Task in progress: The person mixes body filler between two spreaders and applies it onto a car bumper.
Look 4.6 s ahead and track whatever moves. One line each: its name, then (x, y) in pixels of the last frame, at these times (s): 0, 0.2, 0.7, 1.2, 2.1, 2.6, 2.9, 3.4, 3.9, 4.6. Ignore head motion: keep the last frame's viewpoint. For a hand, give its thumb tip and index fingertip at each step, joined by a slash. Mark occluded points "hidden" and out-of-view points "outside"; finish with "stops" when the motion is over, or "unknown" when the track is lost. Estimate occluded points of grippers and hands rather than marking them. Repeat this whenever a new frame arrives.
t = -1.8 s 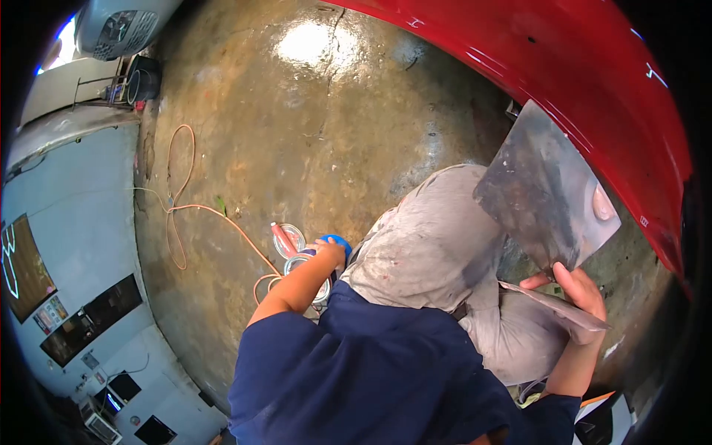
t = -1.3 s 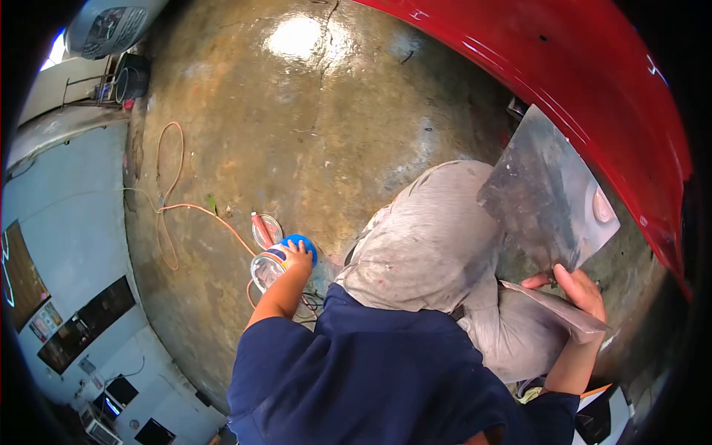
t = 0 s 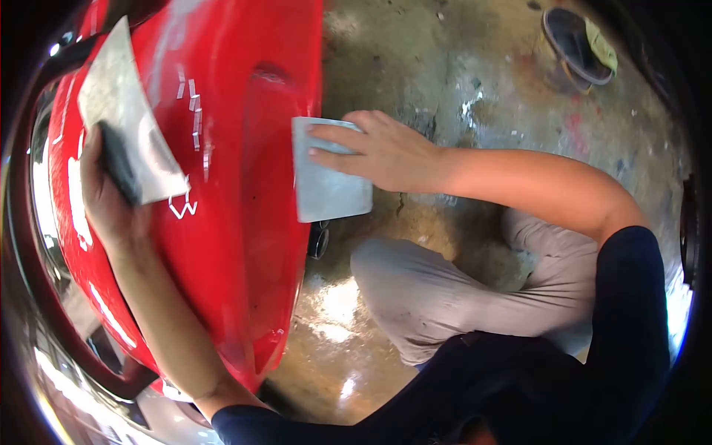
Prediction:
dark metal spreader with filler: (128, 117) (125, 149) (113, 198) (115, 195) (120, 197) (122, 194) (119, 190) (119, 153) (118, 148) (102, 159)
light metal spreader: (330, 169) (299, 168) (287, 191) (282, 189) (287, 179) (291, 169) (293, 164) (291, 148) (286, 137) (283, 134)
left hand: (88, 140)/(108, 111) (94, 139)/(126, 116) (91, 154)/(115, 132) (96, 153)/(118, 133) (98, 154)/(117, 136) (97, 152)/(117, 134) (99, 147)/(117, 131) (107, 132)/(128, 115) (99, 138)/(132, 111) (81, 148)/(115, 120)
right hand: (367, 159)/(316, 155) (326, 166)/(289, 158) (309, 189)/(279, 185) (306, 186)/(275, 180) (309, 175)/(278, 170) (313, 162)/(281, 161) (313, 156)/(282, 156) (312, 138)/(280, 139) (310, 128)/(277, 127) (308, 125)/(274, 123)

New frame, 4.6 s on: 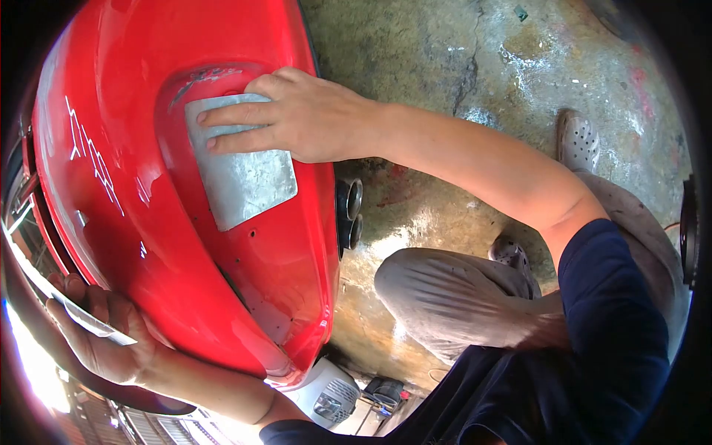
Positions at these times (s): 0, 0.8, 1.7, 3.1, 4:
dark metal spreader with filler: (69, 300) (67, 320) outside (191, 404) (309, 399)
light metal spreader: (240, 159) hidden hidden (458, 156) (210, 144)
left hand: (50, 308)/(57, 257) (63, 356)/(49, 316) unknown

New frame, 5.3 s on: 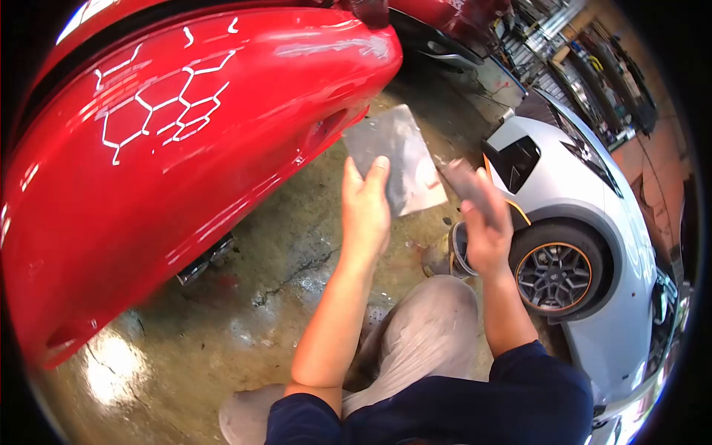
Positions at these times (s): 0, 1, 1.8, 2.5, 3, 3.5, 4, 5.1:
dark metal spreader with filler: (396, 159) (357, 193) (351, 189) (346, 209) (358, 211) (347, 217) stops
light metal spreader: (467, 191) (421, 221) (417, 201) (417, 207) (348, 156) (341, 146) (344, 146) (354, 140)
left hand: (381, 158)/(377, 142) (349, 193)/(347, 187) (344, 186)/(340, 179) (336, 206)/(330, 202) (349, 208)/(345, 204) (340, 214)/(336, 210) (342, 213)/(338, 210) (346, 212)/(342, 210)
right hand: (462, 208)/(474, 176) (427, 231)/(410, 217) (437, 209)/(405, 205) (427, 221)/(413, 184) (352, 177)/(326, 165) (341, 166)/(318, 152) (343, 170)/(321, 155) (347, 162)/(328, 143)

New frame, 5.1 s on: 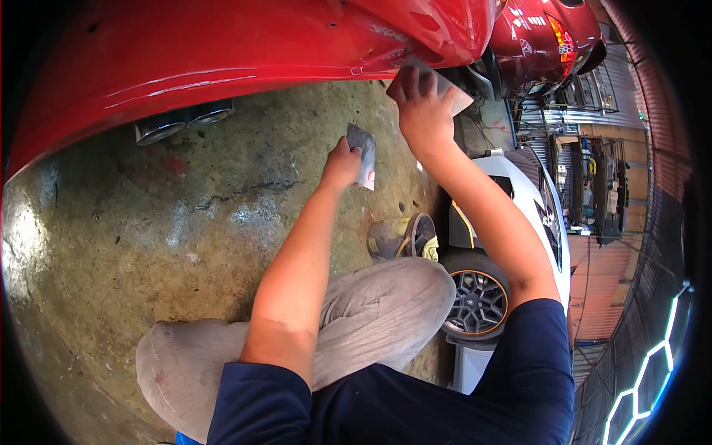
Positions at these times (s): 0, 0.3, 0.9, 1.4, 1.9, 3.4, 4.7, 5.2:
dark metal spreader with filler: (362, 156) (362, 156) (360, 155) (357, 157) (353, 160) (350, 145) (356, 158) (351, 157)
light metal spreader: (428, 90) (429, 88) (431, 88) (428, 89) (412, 93) (394, 188) (430, 88) (420, 84)
left hand: (359, 148)/(352, 144) (360, 148)/(352, 143) (357, 148)/(349, 144) (355, 150)/(348, 146) (352, 152)/(345, 148) (344, 136)/(344, 133) (353, 149)/(351, 145) (347, 148)/(346, 144)
right hand: (407, 103)/(402, 76) (406, 97)/(404, 68) (407, 95)/(404, 67) (404, 100)/(402, 71) (389, 109)/(386, 81) (413, 204)/(382, 187) (412, 97)/(414, 70) (403, 95)/(409, 65)

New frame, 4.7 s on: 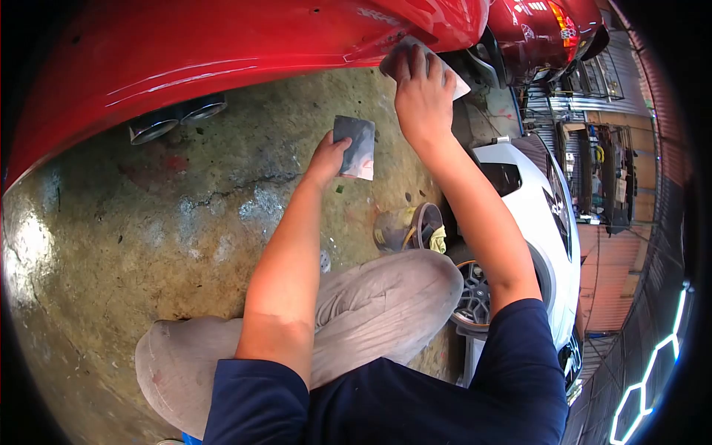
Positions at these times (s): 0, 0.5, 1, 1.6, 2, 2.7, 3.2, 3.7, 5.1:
dark metal spreader with filler: (355, 147) (350, 146) (351, 148) (351, 151) (350, 150) (350, 150) (349, 151) (352, 152) (342, 137)
light metal spreader: (425, 70) (415, 67) (423, 70) (417, 71) (407, 77) (400, 85) (401, 82) (408, 82) (417, 142)
left hand: (351, 138)/(350, 134) (345, 136)/(345, 133) (346, 139)/(346, 134) (346, 143)/(347, 138) (345, 141)/(346, 136) (345, 141)/(345, 138) (345, 142)/(346, 137) (346, 144)/(347, 138) (336, 127)/(334, 125)
right hand: (407, 81)/(408, 52) (399, 79)/(403, 48) (402, 87)/(403, 52) (396, 87)/(393, 56) (390, 96)/(383, 64) (382, 105)/(378, 74) (385, 100)/(380, 72) (393, 101)/(387, 73) (420, 155)/(418, 132)

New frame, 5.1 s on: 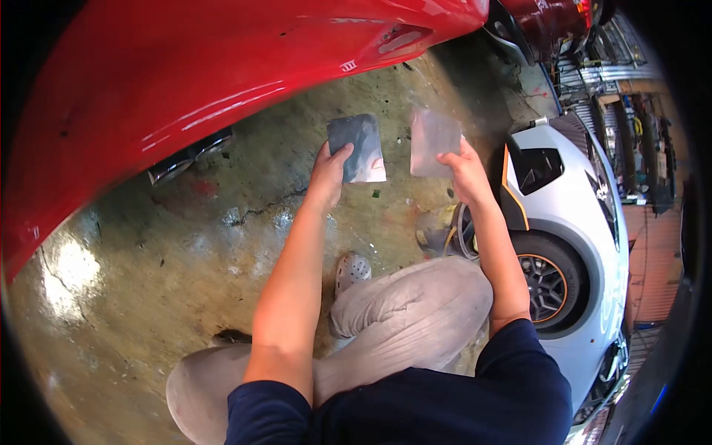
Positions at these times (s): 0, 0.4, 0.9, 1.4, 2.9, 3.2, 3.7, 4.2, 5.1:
dark metal spreader with filler: (357, 148) (385, 138) (399, 116) (408, 115) (353, 153) (362, 153) (371, 162) stops
light metal spreader: (435, 144) (414, 154) (456, 159) (432, 172) (476, 126) (514, 126) (398, 80) (409, 63) (397, 74)
left hand: (348, 139)/(349, 136) (379, 132)/(377, 123) (397, 115)/(391, 110) (406, 120)/(396, 117) (346, 143)/(350, 133) (355, 142)/(358, 134) (369, 153)/(369, 144) stops
right hand: (440, 157)/(436, 132) (435, 181)/(429, 147) (459, 179)/(450, 150) (443, 191)/(423, 169) (487, 145)/(485, 129) (525, 158)/(511, 127) (416, 106)/(396, 74) (407, 86)/(397, 51) (395, 96)/(382, 65)

